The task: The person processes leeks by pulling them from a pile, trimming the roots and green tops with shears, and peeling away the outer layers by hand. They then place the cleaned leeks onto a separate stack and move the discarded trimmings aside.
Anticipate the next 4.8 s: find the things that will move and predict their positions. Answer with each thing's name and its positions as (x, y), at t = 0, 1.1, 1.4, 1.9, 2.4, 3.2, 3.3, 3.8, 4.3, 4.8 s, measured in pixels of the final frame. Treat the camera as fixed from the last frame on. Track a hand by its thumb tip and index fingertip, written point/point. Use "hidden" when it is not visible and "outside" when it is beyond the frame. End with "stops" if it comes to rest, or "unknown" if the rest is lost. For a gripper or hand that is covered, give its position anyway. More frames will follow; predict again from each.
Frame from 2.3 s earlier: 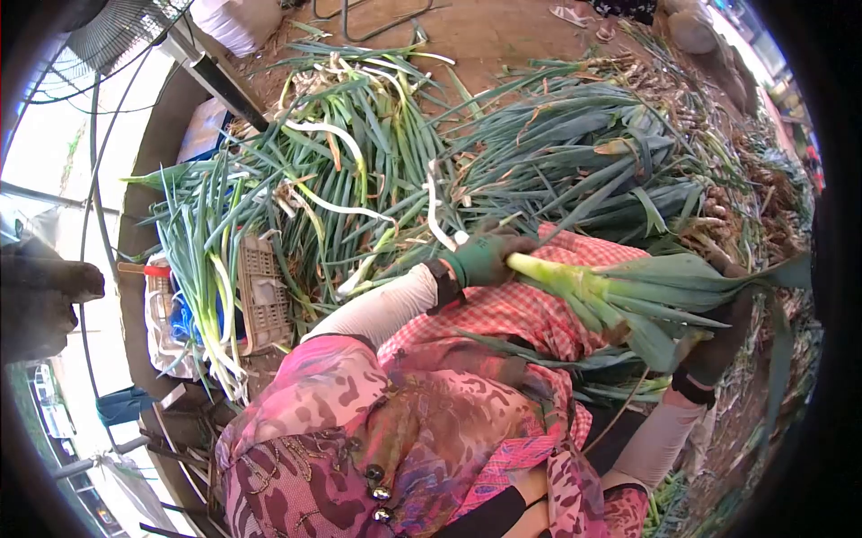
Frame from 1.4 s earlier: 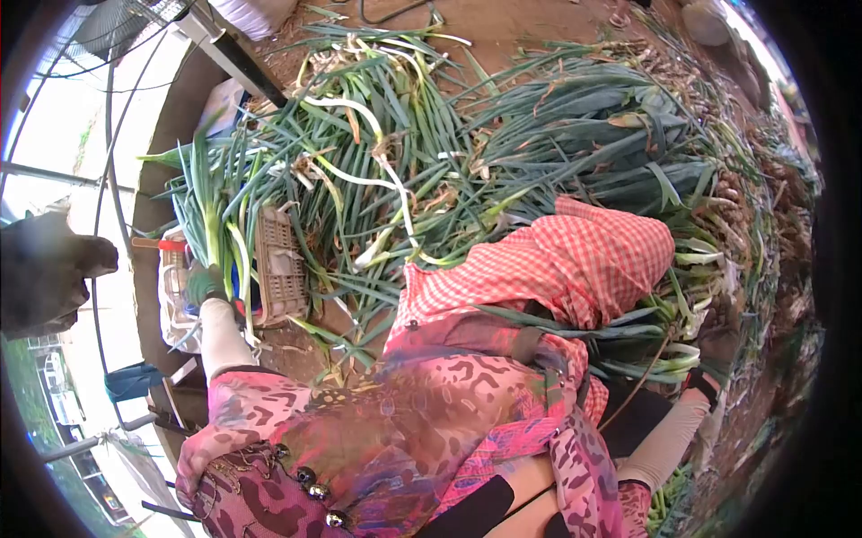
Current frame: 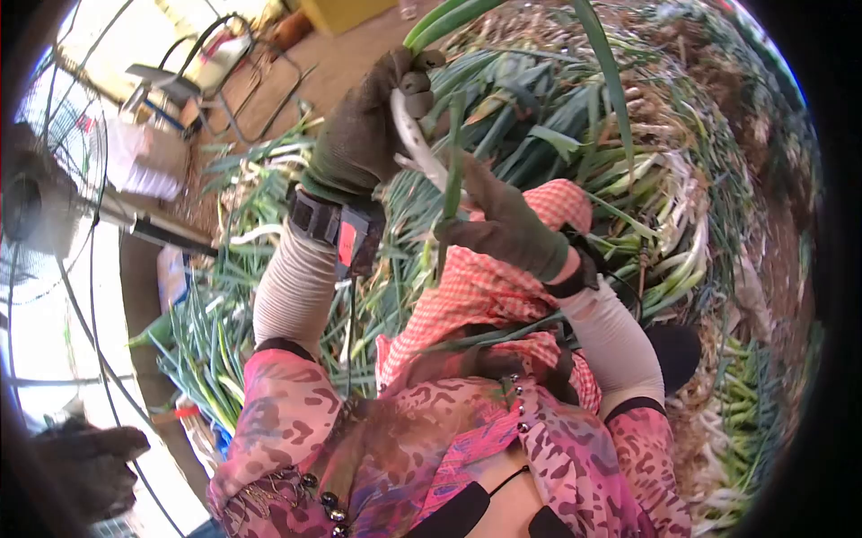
single slender leek: (404, 94) outside (634, 202) (621, 212) (619, 213) (640, 194) (637, 194) (611, 216) (599, 226) (608, 219)
metal air nozzle with hose: hidden (661, 247) (661, 247) (668, 250) (671, 248) (665, 253) (664, 249) (659, 232) (653, 243) (720, 278)
left hand: (385, 58)/(435, 65) outside/(702, 7) (642, 202)/(643, 201) (620, 214)/(611, 205) (611, 216)/(610, 215) (636, 196)/(641, 195) (634, 200)/(636, 200) (607, 227)/(601, 223) (592, 235)/(591, 228) (615, 211)/(602, 205)
right hand: (445, 228)/(447, 158) (756, 268)/(752, 274) (671, 288)/(686, 284) (652, 265)/(654, 268) (659, 255)/(686, 249) (640, 286)/(651, 266) (641, 277)/(651, 259) (643, 249)/(644, 254) (633, 264)/(637, 263) (704, 285)/(714, 299)

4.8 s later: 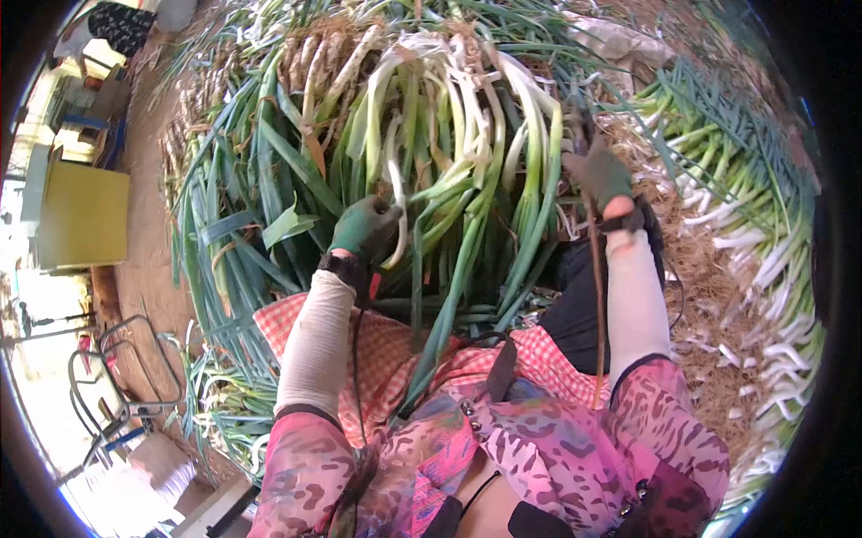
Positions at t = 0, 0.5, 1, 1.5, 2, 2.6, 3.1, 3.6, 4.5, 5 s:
single slender leek: (401, 222) (369, 143) (389, 128) hidden hidden hidden hidden hidden hidden hidden
bunch of thick leeks: (541, 168) (536, 158) (443, 113) (242, 186) (312, 179) (353, 170) (372, 152) (358, 175) (435, 248) (449, 254)
left hand: (397, 210)/(385, 212) (383, 132)/(390, 127) (391, 115)/(406, 114) (210, 179)/(218, 163) (269, 178)/(283, 166) (345, 146)/(357, 151) (336, 145)/(343, 133) (242, 30)/(263, 23) (411, 163)/(411, 110) (432, 244)/(441, 200)
right hand: (568, 155)/(593, 145) (532, 164)/(541, 169) (443, 172)/(459, 147) (466, 95)/(475, 89) (465, 96)/(458, 99) (365, 188)/(370, 180) (472, 45)/(451, 54) (711, 15)/outside outside (500, 188)/(480, 151)

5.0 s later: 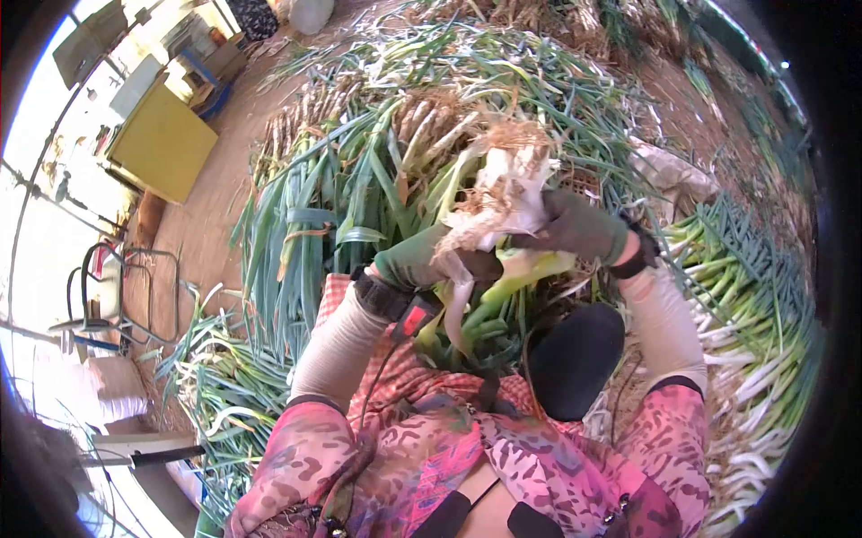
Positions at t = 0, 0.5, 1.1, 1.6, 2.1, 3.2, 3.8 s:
bunch of thick leeks: (485, 256) (405, 241) (440, 229) (448, 238) (435, 228) (467, 215) (495, 258)
long peeled leek leaves with dry skin: hidden (647, 168) (651, 264) (506, 122) (493, 140) hidden hidden
handful of peeled leek sheaths: hidden hidden hidden hidden hidden (500, 151) (555, 117)
left hand: (473, 263)/(487, 241) (410, 227)/(426, 209) (449, 210)/(457, 209) (459, 218)/(460, 223) (445, 219)/(448, 220) (469, 199)/(480, 206) (487, 289)/(500, 279)
right hand: (523, 240)/(518, 219) (711, 74)/(701, 75) (683, 276)/(688, 273) (545, 127)/(540, 121) (606, 207)/(613, 198) (498, 147)/(474, 142) (606, 49)/(597, 53)

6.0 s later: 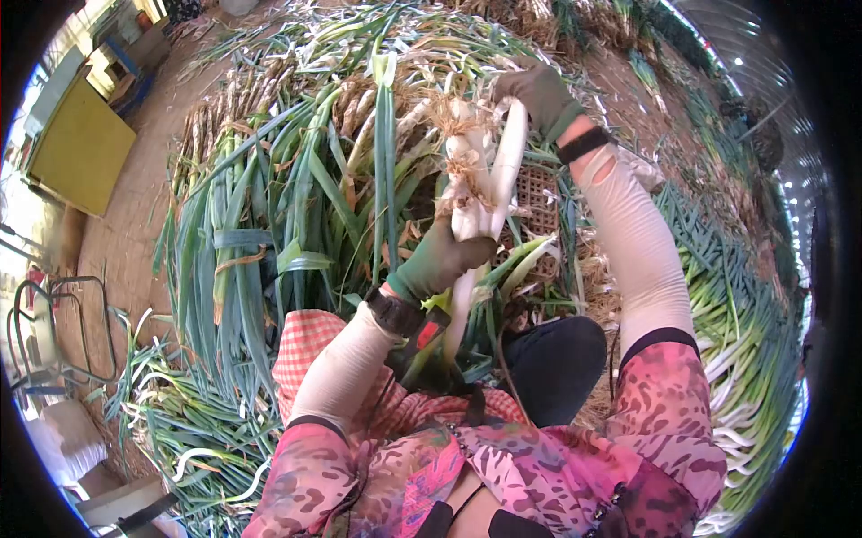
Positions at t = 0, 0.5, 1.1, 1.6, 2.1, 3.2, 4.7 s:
bunch of thick leeks: (471, 242) (421, 244) (341, 108) (522, 84) (304, 25) (716, 251) (677, 260)
left hand: (493, 245)/(486, 223) (430, 210)/(434, 188) outside unknown
right hand: (506, 95)/(498, 89) (593, 139)/(560, 120) (592, 288)/(592, 283) (469, 188)/(455, 136) (534, 270)/(531, 265) (777, 152)/(753, 84) (708, 246)/(727, 206)

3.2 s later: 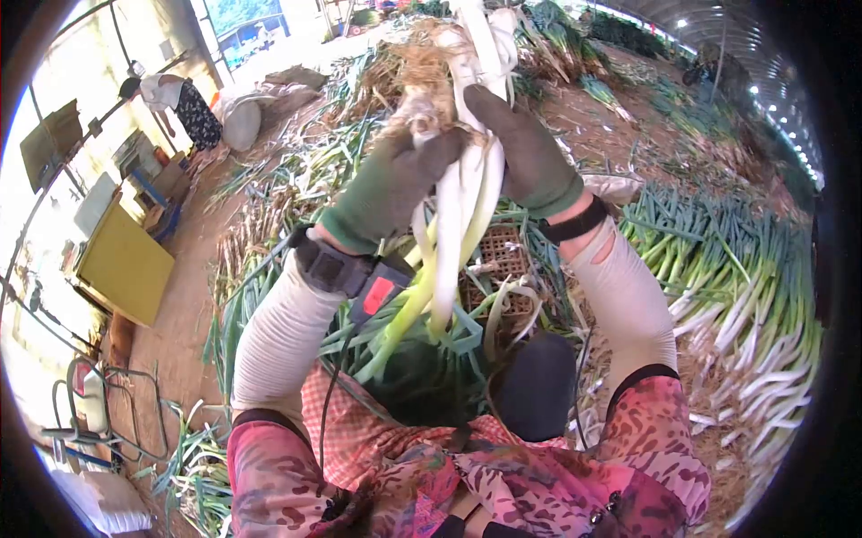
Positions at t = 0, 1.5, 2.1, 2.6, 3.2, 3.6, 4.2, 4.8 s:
bunch of thick leeks: (451, 215) (483, 237) (617, 204) (775, 318) (779, 308) hidden hidden hidden
left hand: (457, 162)/(464, 136) (490, 239)/(500, 221) (509, 195)/(510, 167) (481, 252)/(482, 249) (434, 316)/(435, 321) (406, 331)/(412, 338) (403, 341)/(406, 342) (409, 316)/(412, 322)
right hand: (469, 121)/(450, 94) (525, 214)/(508, 178) (654, 207)/(658, 180) (768, 316)/(770, 321) (767, 318)/(777, 346) (751, 301)/(760, 300) (594, 262)/(597, 263) (416, 325)/(416, 316)

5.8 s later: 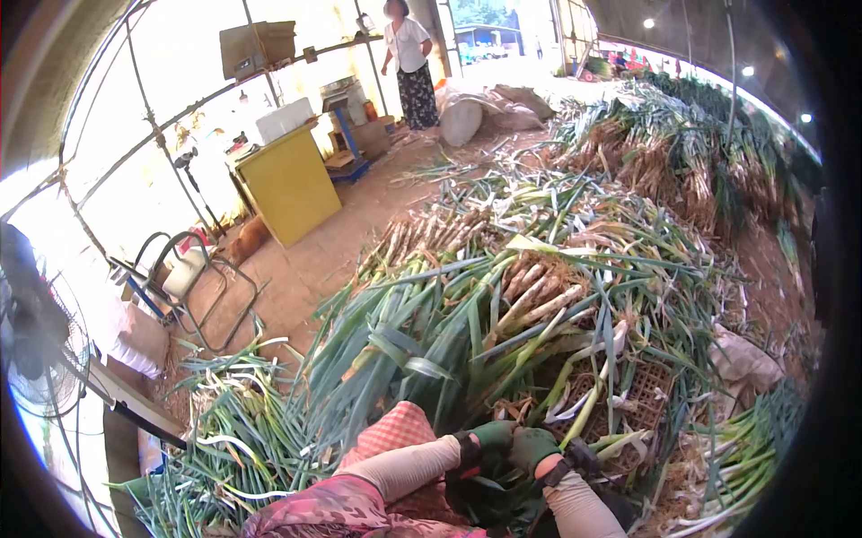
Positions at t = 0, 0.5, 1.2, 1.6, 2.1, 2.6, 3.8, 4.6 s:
right hand: (506, 452)/(518, 441) (512, 459)/(522, 447) (511, 461)/(521, 451) stops

